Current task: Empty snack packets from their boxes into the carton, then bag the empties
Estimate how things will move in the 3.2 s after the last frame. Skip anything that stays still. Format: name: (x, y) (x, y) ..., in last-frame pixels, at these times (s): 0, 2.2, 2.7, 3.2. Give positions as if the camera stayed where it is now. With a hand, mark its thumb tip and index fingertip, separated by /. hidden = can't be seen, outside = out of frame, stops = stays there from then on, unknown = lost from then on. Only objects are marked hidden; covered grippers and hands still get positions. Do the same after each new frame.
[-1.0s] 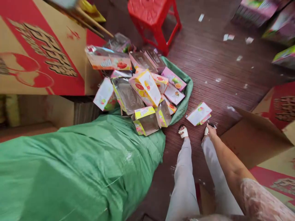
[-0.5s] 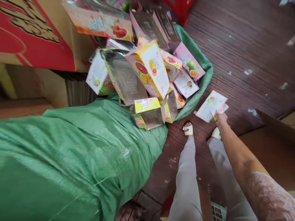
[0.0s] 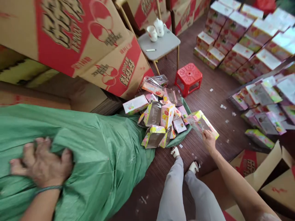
empty pink and yellow-green snack box: (202, 125) (142, 96) stops
left hand: (68, 145)/(46, 132) (73, 147)/(65, 136) (77, 147)/(71, 140) (75, 146)/(66, 136)

